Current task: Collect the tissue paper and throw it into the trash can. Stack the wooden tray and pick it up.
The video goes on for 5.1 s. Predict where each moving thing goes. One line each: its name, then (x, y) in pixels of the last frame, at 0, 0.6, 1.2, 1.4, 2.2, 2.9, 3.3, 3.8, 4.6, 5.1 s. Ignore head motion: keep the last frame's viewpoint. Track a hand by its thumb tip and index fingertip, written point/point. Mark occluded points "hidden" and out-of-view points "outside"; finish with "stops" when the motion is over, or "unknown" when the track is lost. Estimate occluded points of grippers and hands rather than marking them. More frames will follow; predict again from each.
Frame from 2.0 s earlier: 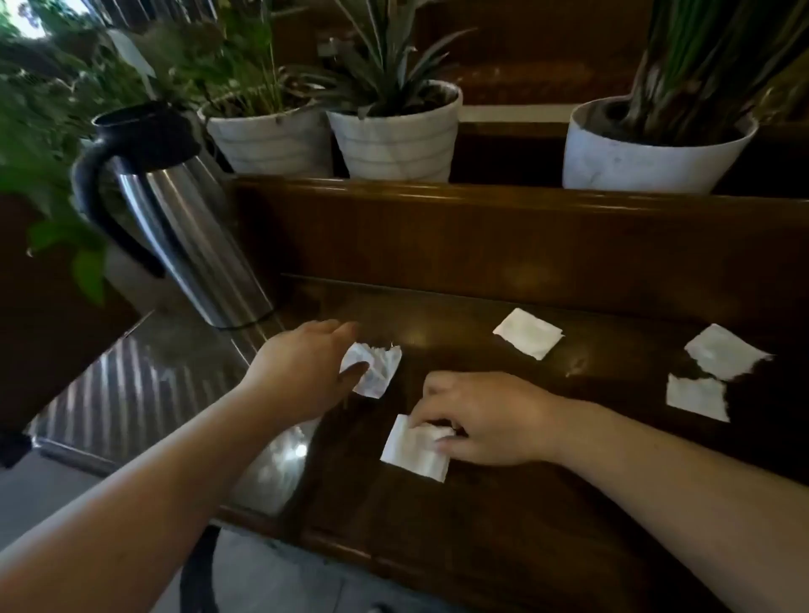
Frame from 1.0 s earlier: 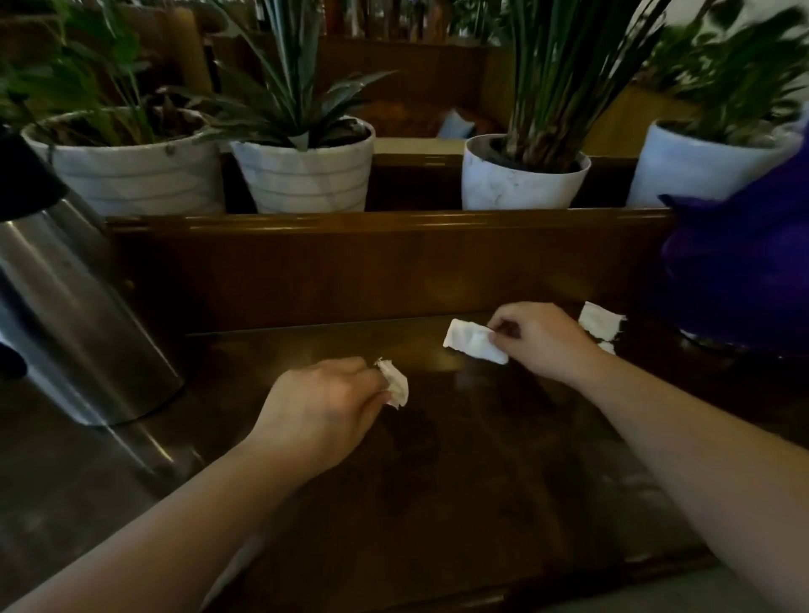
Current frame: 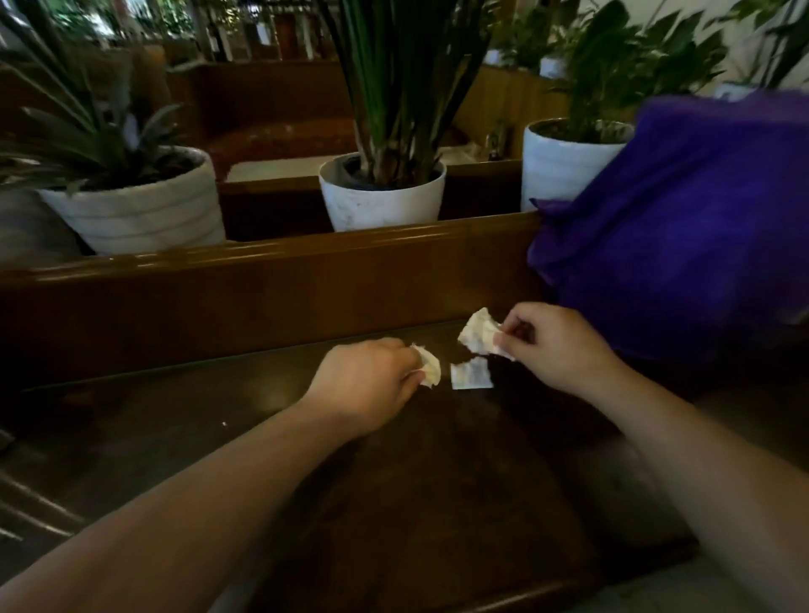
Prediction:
white tissue piece: (427, 367) (476, 362) (459, 356) (461, 356) (626, 537) outside outside outside hidden hidden
white tissue piece: (487, 336) (528, 340) (477, 335) (476, 335) (706, 562) outside outside outside hidden hidden
white tissue piece: (471, 374) (484, 363) hidden hidden hidden hidden hidden hidden hidden hidden
left hand: (428, 367)/(428, 358) (490, 378)/(480, 363) (460, 362)/(452, 356) (464, 364)/(455, 359) (630, 557)/(598, 538) outside outside outside outside outside
right hand: (493, 334)/(496, 336) (530, 342)/(533, 342) (465, 349)/(475, 328) (475, 341)/(482, 340) (694, 554)/(723, 565) outside outside outside outside outside

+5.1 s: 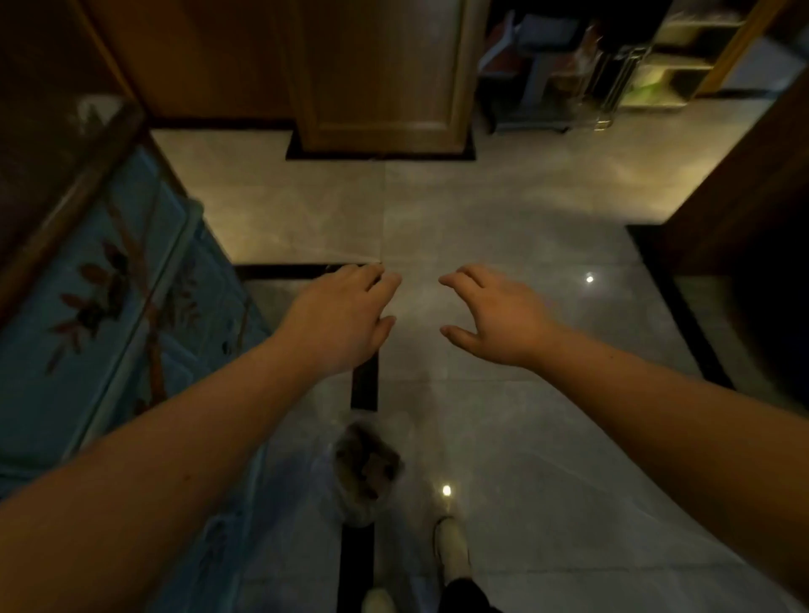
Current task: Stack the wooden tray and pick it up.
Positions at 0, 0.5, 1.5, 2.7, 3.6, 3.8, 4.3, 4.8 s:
left hand: (389, 322)/(390, 277) outside unknown
right hand: (439, 327)/(442, 276) outside unknown

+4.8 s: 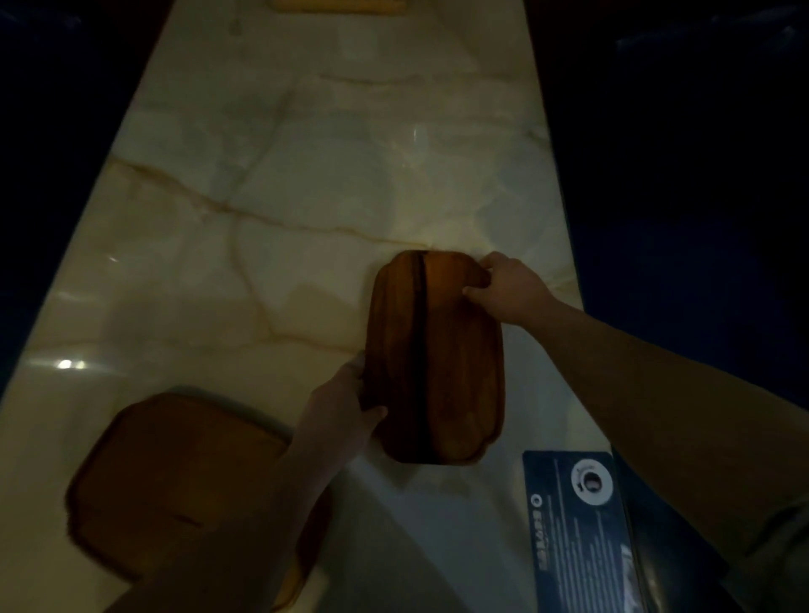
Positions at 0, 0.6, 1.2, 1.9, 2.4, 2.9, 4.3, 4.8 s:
wooden tray with dark stripe: (435, 356) (369, 417) (295, 492) (191, 549) (178, 496) (206, 498) (206, 506) outside
plain wooden tray: (192, 499) (192, 499) (192, 499) (192, 499) (192, 499) (192, 499) hidden outside
left hand: (383, 401)/(367, 359) (272, 402)/(274, 400) (135, 470)/(143, 467) (6, 516)/(33, 472) (59, 438)/(81, 416) (95, 443)/(112, 425) (100, 446)/(95, 454) (106, 555)/(121, 543)
right hand: (460, 290)/(482, 266) (472, 358)/(471, 366) (450, 523)/(443, 515) outside (269, 571)/(276, 589) (289, 564)/(293, 587) (288, 559)/(312, 566) outside

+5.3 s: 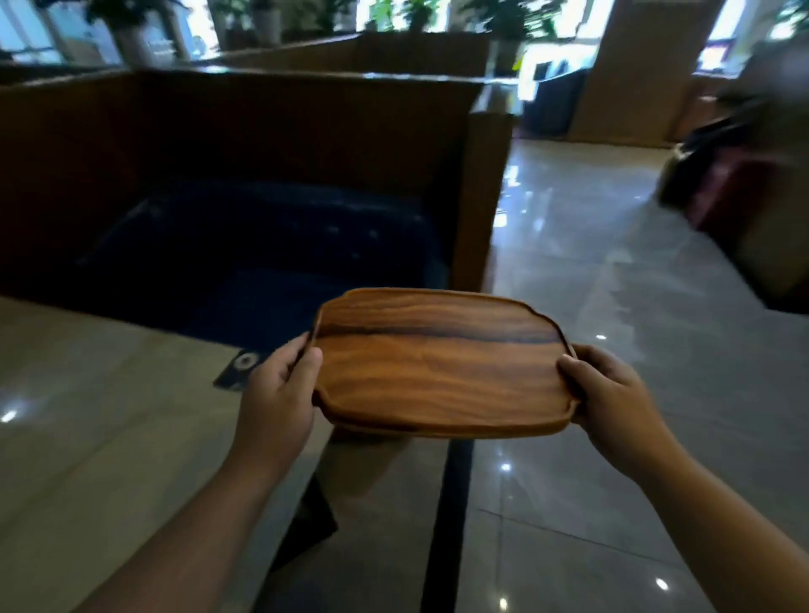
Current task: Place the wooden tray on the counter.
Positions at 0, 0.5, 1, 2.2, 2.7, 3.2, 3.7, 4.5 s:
wooden tray with dark stripe: (441, 361) outside outside hidden hidden hidden hidden hidden
plain wooden tray: (440, 432) outside outside hidden hidden hidden hidden hidden
left hand: (316, 343)/(332, 330) outside outside unknown
right hand: (559, 358)/(544, 357) outside outside unknown

